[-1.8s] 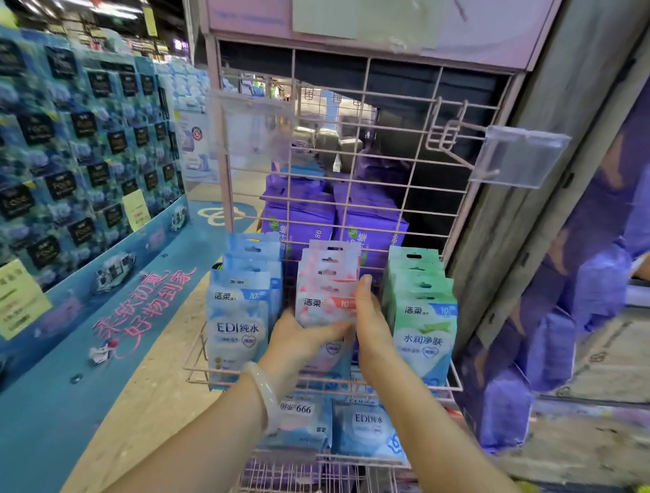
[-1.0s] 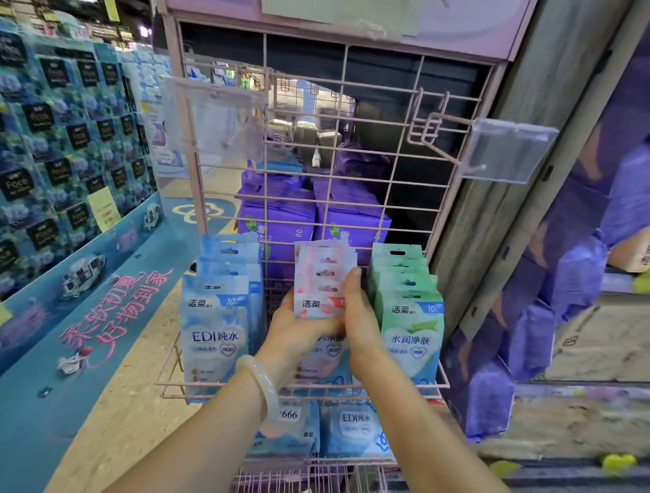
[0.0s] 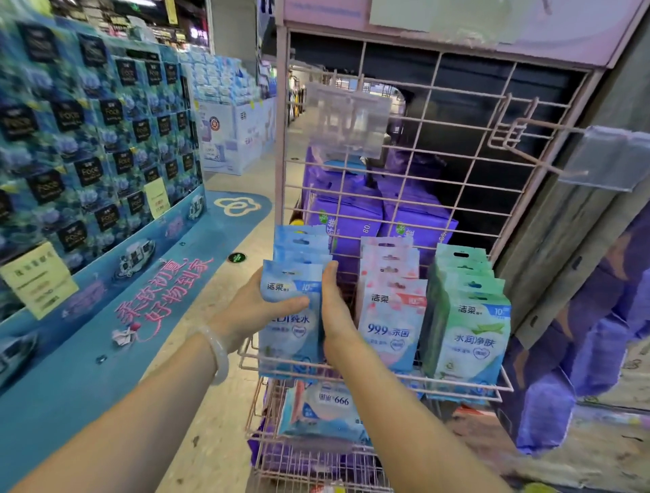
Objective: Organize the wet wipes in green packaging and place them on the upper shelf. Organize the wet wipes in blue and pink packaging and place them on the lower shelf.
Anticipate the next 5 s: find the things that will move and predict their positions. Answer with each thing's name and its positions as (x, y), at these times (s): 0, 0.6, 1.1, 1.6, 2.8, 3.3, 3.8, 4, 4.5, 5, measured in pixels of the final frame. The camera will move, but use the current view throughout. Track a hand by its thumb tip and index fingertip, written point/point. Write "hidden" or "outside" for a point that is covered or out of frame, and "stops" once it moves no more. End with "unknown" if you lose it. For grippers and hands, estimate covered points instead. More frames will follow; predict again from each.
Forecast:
bunch of blue hanging wipe packs: (292, 303) (289, 300) (285, 299) (279, 317) stops
pink and blue 99.9% wipe pack: (327, 409) (327, 409) (327, 409) (327, 409) (345, 410) (323, 393) (303, 378) (309, 381) stops
pink and blue 99.9% wipe pack: hidden hidden hidden hidden (315, 429) (315, 429) (315, 429) (315, 429) (322, 419) (330, 422)
left hand: (306, 303)/(304, 271) (307, 301)/(296, 265) (302, 291)/(281, 272) (308, 414)/(310, 408) (324, 448)/(332, 454) (278, 458)/(279, 459) (285, 451)/(287, 447) (288, 449)/(291, 444) (318, 407)/(303, 410) (318, 403)/(298, 405)
right hand: (320, 257)/(302, 270) (313, 248)/(316, 257) (307, 251)/(302, 264) (363, 365)/(346, 371) (343, 405)/(352, 394) unknown

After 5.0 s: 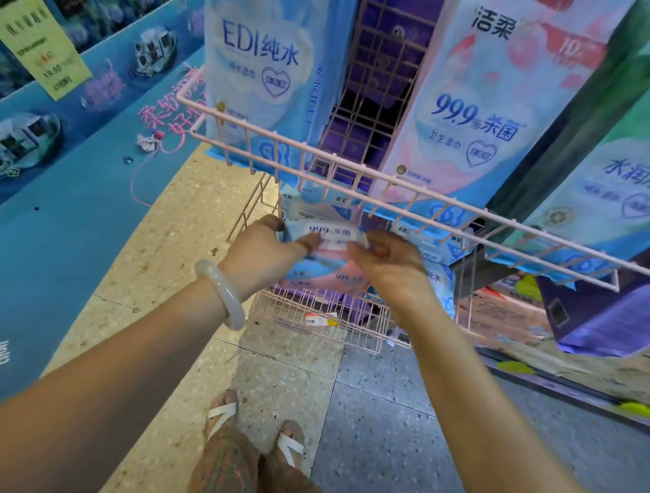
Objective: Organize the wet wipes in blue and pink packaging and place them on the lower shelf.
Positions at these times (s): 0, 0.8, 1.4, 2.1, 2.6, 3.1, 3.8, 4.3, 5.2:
pink and blue 99.9% wipe pack: (320, 206) (320, 206) (319, 206) (316, 206) (316, 206) (316, 206) (309, 202) (307, 201) hidden
pink and blue 99.9% wipe pack: (325, 252) (313, 246) (316, 248) (306, 242) (306, 242) (306, 242) (301, 239) (302, 238) (302, 233)
blue EDI wipe pack: (437, 285) (437, 285) (437, 285) (419, 282) (419, 285) (416, 283) stops
left hand: (321, 233)/(296, 232) (298, 239)/(291, 225) (297, 217)/(294, 180) (393, 290)/(397, 271) (397, 254)/(399, 244) (398, 254)/(400, 231) (293, 230)/(297, 198) (297, 231)/(287, 190) (499, 162)/(406, 27)
right hand: (349, 243)/(350, 233) (326, 258)/(335, 244) (326, 234)/(341, 218) (409, 294)/(424, 283) (431, 261)/(440, 249) (429, 265)/(446, 249) (339, 194)/(330, 203) (344, 196)/(330, 205) (500, 196)/(556, 126)

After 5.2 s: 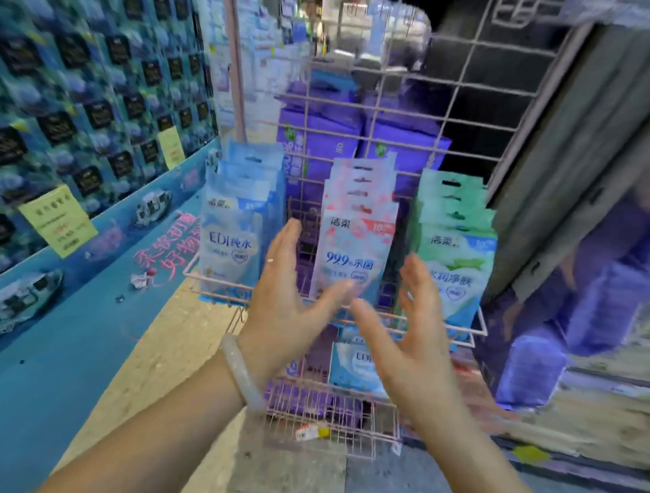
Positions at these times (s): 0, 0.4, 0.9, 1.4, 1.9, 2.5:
bunch of pink hanging wipe packs: (355, 234) (356, 227) (355, 228) (356, 227) (348, 224) (338, 222)
left hand: (353, 285)/(303, 223) (362, 269)/(354, 224) (360, 263)/(361, 220) (370, 253)/(366, 218) (359, 260)/(352, 212) (345, 326)/(318, 238)
right hand: (350, 304)/(389, 258) (339, 213)/(363, 215) (335, 216)/(367, 213) (350, 204)/(358, 206) (341, 203)/(353, 205) (328, 285)/(385, 246)

